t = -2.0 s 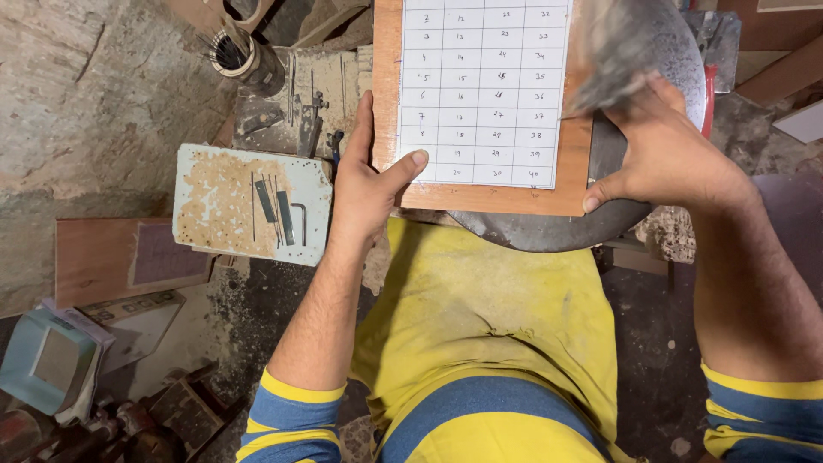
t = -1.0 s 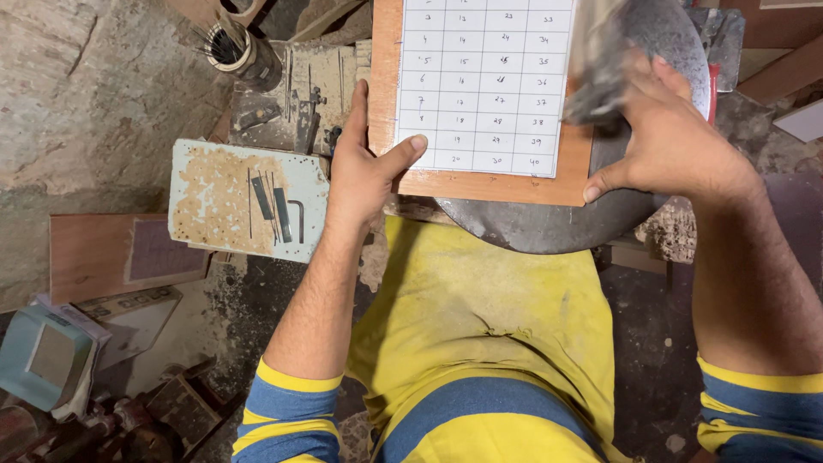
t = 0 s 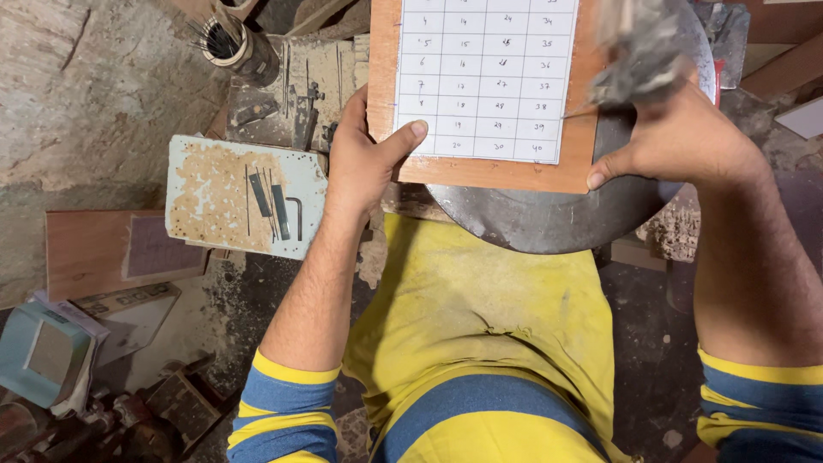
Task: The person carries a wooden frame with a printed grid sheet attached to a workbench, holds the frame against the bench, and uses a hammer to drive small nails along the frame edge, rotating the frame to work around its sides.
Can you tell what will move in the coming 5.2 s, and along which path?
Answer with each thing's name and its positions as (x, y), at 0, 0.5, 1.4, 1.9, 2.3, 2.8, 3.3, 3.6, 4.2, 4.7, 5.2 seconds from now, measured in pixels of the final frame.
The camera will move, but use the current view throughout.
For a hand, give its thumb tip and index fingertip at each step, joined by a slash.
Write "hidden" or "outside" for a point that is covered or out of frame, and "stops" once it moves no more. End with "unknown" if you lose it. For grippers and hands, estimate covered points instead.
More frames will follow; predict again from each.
wooden board with printed grid sheet: (485, 71) (486, 68) (485, 59) (486, 57) (484, 56) (485, 56) (485, 55) (484, 54) (484, 56) (482, 54) (473, 58)
left hand: (420, 127)/(387, 83) (420, 121)/(388, 81) (419, 112)/(391, 75) (420, 110)/(389, 74) (420, 111)/(391, 76) (420, 104)/(393, 69) (419, 100)/(393, 68) (420, 100)/(390, 65) (419, 97)/(389, 64) (418, 99)/(390, 65) (411, 114)/(382, 86)
right hand: (589, 186)/(594, 57) (593, 181)/(588, 98) (595, 171)/(596, 69) (594, 159)/(599, 62) (587, 186)/(595, 109) (584, 172)/(597, 105) (582, 167)/(594, 97) (581, 168)/(595, 102) (581, 165)/(592, 97) (582, 161)/(591, 100) (559, 190)/(591, 132)

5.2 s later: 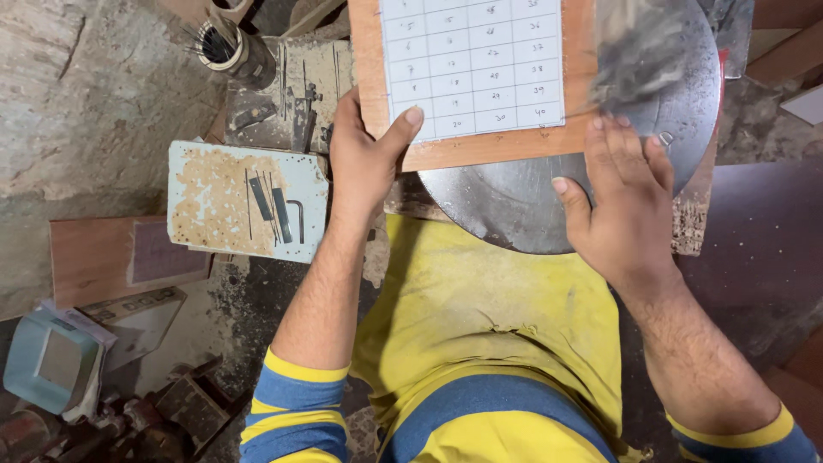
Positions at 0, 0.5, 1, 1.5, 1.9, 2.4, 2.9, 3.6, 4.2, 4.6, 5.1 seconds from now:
wooden board with printed grid sheet: (472, 54) (445, 79) (454, 188) (456, 193) (454, 189) (453, 192) (458, 193) stops
left hand: (412, 113)/(381, 85) (386, 164)/(382, 154) (495, 308)/(492, 292) (316, 227)/(351, 219) (343, 226)/(362, 213) (342, 231)/(361, 221) (348, 236)/(366, 226) (348, 238)/(366, 231) (347, 235)/(365, 226) stops
right hand: (562, 185)/(593, 125) (565, 176)/(597, 105) (583, 134)/(578, 106) (580, 130)/(576, 83) (577, 126)/(572, 89) (577, 209)/(583, 107) (585, 218)/(581, 100) (583, 221)/(577, 109) (588, 220)/(590, 108) stops

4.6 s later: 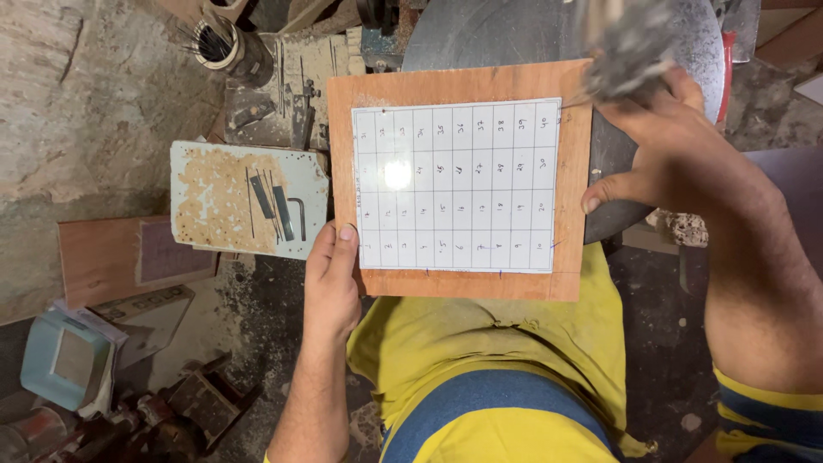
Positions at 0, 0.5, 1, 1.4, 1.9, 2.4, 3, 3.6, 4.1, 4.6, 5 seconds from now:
wooden board with printed grid sheet: (457, 185) (455, 182) (462, 179) (460, 175) (457, 185) (460, 181) (461, 174) (461, 171) (461, 179) (460, 175) (466, 166)
left hand: (346, 230)/(364, 220) (346, 227)/(365, 218) (349, 222)/(367, 213) (348, 218)/(366, 208) (340, 226)/(360, 216) (335, 225)/(361, 215) (338, 211)/(361, 201) (343, 210)/(364, 200) (347, 222)/(368, 210) (346, 216)/(367, 206) (390, 226)/(373, 198)
right hand: (590, 209)/(586, 94) (586, 205)/(586, 97) (589, 207)/(589, 84) (592, 206)/(595, 90) (591, 216)/(593, 102) (592, 214)/(590, 96) (593, 208)/(598, 97) (590, 207)/(597, 85) (590, 205)/(590, 78) (587, 198)/(588, 76) (594, 194)/(597, 86)

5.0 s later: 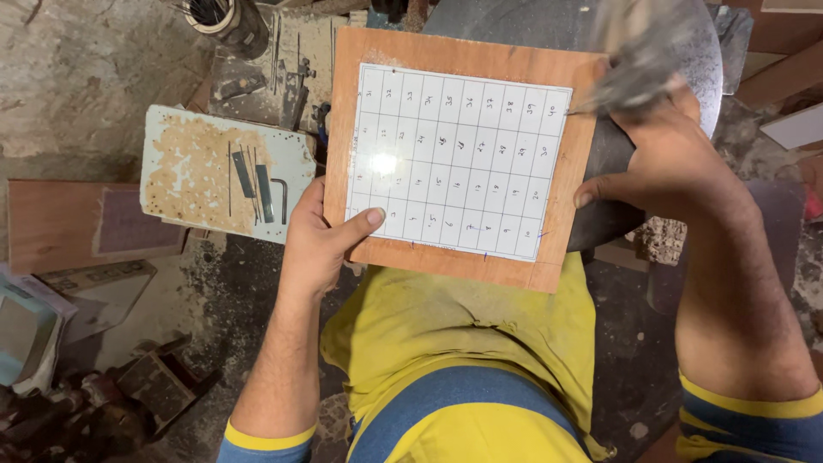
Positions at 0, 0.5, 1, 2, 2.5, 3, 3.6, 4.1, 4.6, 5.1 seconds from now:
wooden board with printed grid sheet: (457, 159) (455, 155) (456, 157) (453, 152) (454, 148) (459, 142) (459, 137) (459, 133) (459, 126) (460, 121)
left hand: (374, 211)/(359, 182) (375, 208)/(357, 178) (377, 209)/(360, 179) (379, 204)/(361, 173) (379, 200)/(362, 169) (381, 196)/(364, 167) (381, 192)/(364, 163) (381, 187)/(364, 158) (381, 182)/(364, 154) (383, 178)/(365, 147)
right hand: (577, 200)/(590, 95) (574, 199)/(588, 92) (576, 196)/(590, 91) (570, 190)/(585, 81) (575, 186)/(586, 103) (574, 187)/(592, 69) (583, 171)/(597, 73) (574, 175)/(590, 63) (585, 165)/(590, 94) (581, 162)/(583, 77)

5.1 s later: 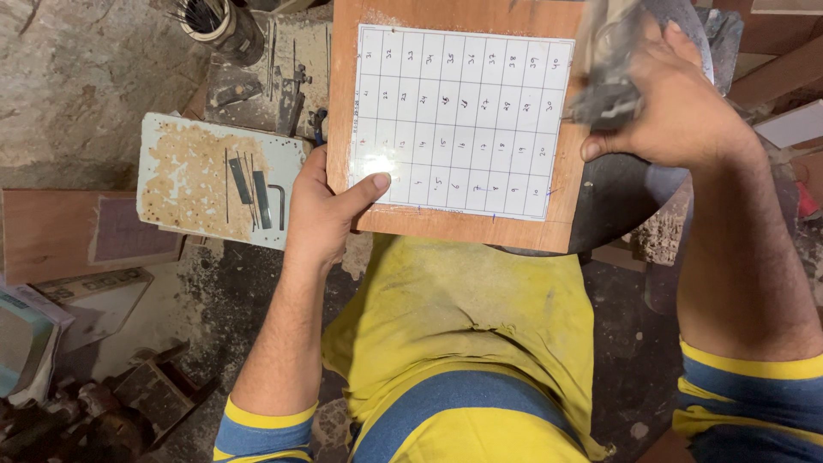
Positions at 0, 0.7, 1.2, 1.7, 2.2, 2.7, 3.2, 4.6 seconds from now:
wooden board with printed grid sheet: (457, 120) (458, 114) (461, 109) (462, 103) (463, 97) (464, 93) (466, 88) (462, 78)
left hand: (381, 177)/(363, 148) (381, 170)/(363, 144) (382, 166)/(365, 139) (383, 161)/(364, 131) (383, 156)/(364, 125) (384, 151)/(366, 121) (386, 145)/(366, 121) (385, 135)/(366, 106)
right hand: (578, 159)/(579, 75) (581, 146)/(588, 82) (575, 149)/(582, 67) (590, 135)/(603, 57) (594, 114)/(603, 86) (600, 106)/(613, 54) (624, 62)/(624, 66) (577, 195)/(591, 109)

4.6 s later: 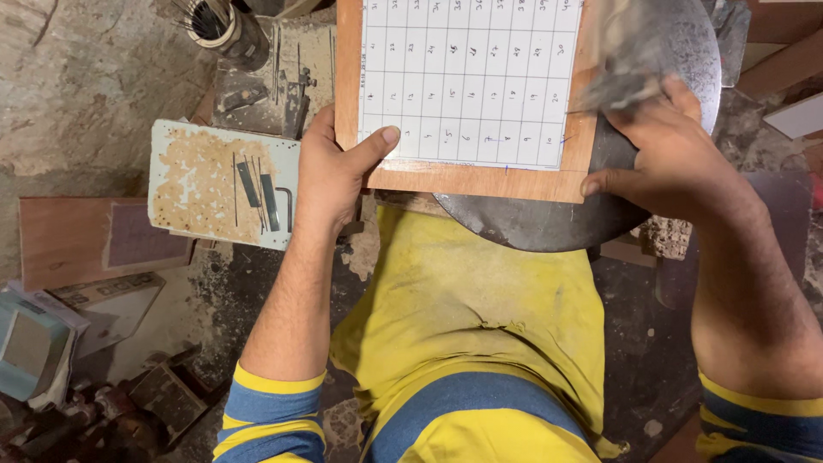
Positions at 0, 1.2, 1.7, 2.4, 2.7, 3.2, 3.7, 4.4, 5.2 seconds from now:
wooden board with printed grid sheet: (467, 75) (466, 67) (466, 63) (468, 60) (468, 59) (469, 55) (467, 50) (467, 55) (441, 77)
left hand: (391, 133)/(371, 105) (390, 117)/(370, 92) (390, 112)/(370, 89) (392, 103)/(372, 82) (391, 102)/(372, 82) (393, 98)/(372, 77) (388, 91)/(368, 69) (387, 102)/(367, 78) (348, 159)/(355, 154)
right hand: (586, 191)/(598, 103) (586, 177)/(594, 93) (584, 171)/(589, 79) (597, 167)/(597, 112) (587, 167)/(595, 77) (596, 163)/(603, 89) (590, 153)/(593, 102) (571, 195)/(586, 147) (574, 203)/(607, 135)

